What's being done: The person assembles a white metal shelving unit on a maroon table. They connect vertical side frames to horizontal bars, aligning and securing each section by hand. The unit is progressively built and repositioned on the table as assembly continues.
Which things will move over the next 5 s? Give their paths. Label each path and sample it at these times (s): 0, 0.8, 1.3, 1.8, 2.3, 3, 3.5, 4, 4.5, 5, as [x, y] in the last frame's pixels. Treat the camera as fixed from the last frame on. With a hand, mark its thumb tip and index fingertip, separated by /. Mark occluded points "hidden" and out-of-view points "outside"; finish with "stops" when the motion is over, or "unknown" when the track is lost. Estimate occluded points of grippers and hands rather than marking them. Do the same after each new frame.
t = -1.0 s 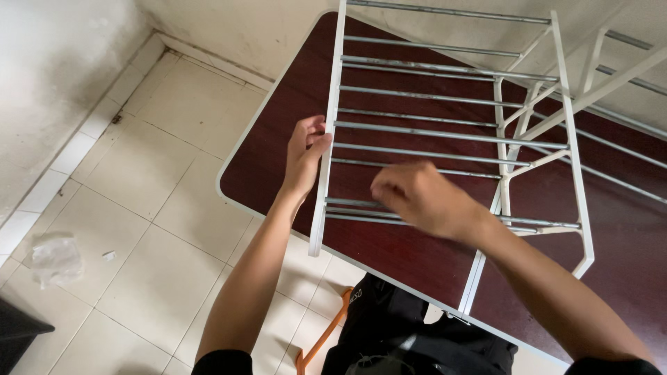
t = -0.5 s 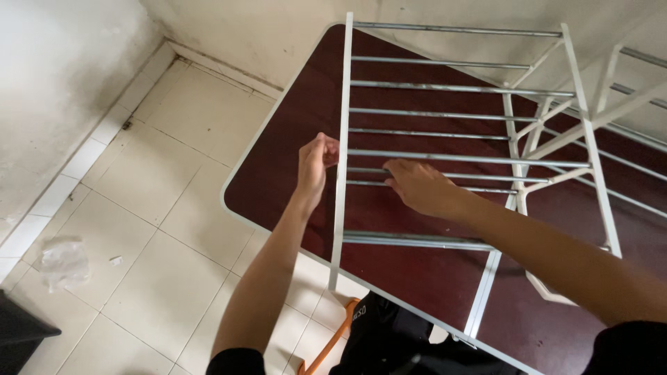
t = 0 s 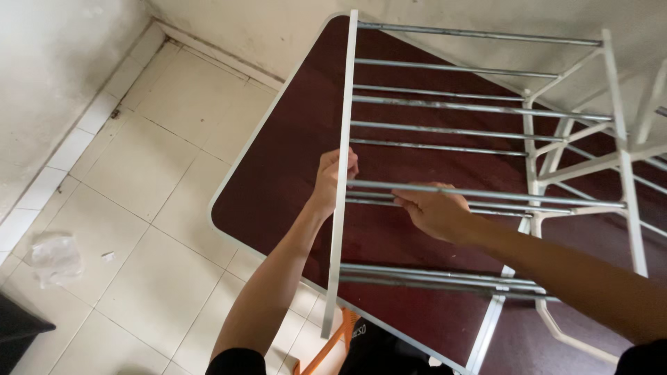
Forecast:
white shelving rack with metal bars: [464, 172] [466, 174] [468, 171] [477, 182] [469, 216] [462, 199] [464, 194] [465, 193] [462, 195] [456, 194]
left hand: [353, 155]/[351, 173] [354, 159]/[353, 172] [343, 131]/[340, 121] [354, 139]/[345, 122] [345, 162]/[337, 155] [336, 145]/[336, 140] [340, 147]/[344, 138] [342, 146]/[347, 137] [331, 130]/[339, 120] [348, 116]/[336, 102]
right hand: [399, 201]/[390, 191] [395, 199]/[390, 202] [421, 201]/[429, 202] [453, 199]/[463, 189] [446, 237]/[456, 225] [398, 160]/[397, 150] [404, 161]/[398, 160] [393, 154]/[396, 165] [409, 174]/[400, 149] [439, 141]/[439, 126]

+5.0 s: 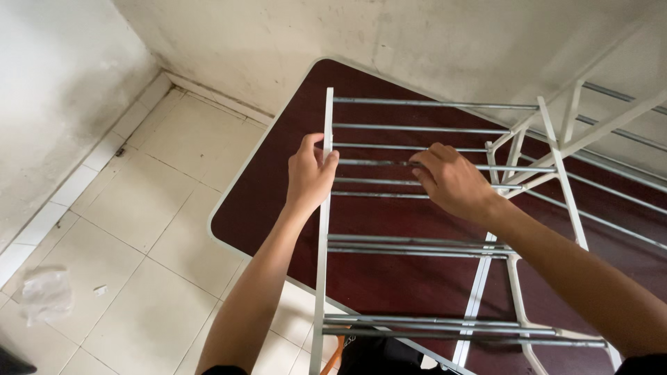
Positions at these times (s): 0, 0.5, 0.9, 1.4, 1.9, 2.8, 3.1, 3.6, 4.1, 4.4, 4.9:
white shelving rack with metal bars: [432, 219] [442, 235] [444, 232] [443, 219] [442, 224] [445, 256] [451, 261] [442, 263] [451, 281] [469, 284] [463, 260]
left hand: [336, 152]/[325, 140] [323, 146]/[326, 145] [332, 137]/[332, 135] [331, 131]/[331, 137] [329, 133]/[329, 146] [442, 230]/[432, 212] [454, 278]/[443, 260] [448, 269]/[438, 264] [467, 271]/[459, 246] [508, 313]/[511, 274] [456, 283]/[470, 269]
right hand: [414, 172]/[414, 160] [410, 169]/[409, 165] [390, 153]/[384, 138] [393, 148]/[387, 146] [384, 147]/[386, 147] [460, 270]/[456, 240] [473, 285]/[468, 264] [492, 369]/[503, 347] [516, 357]/[504, 344] [549, 291]/[532, 282] [561, 213]/[554, 205]

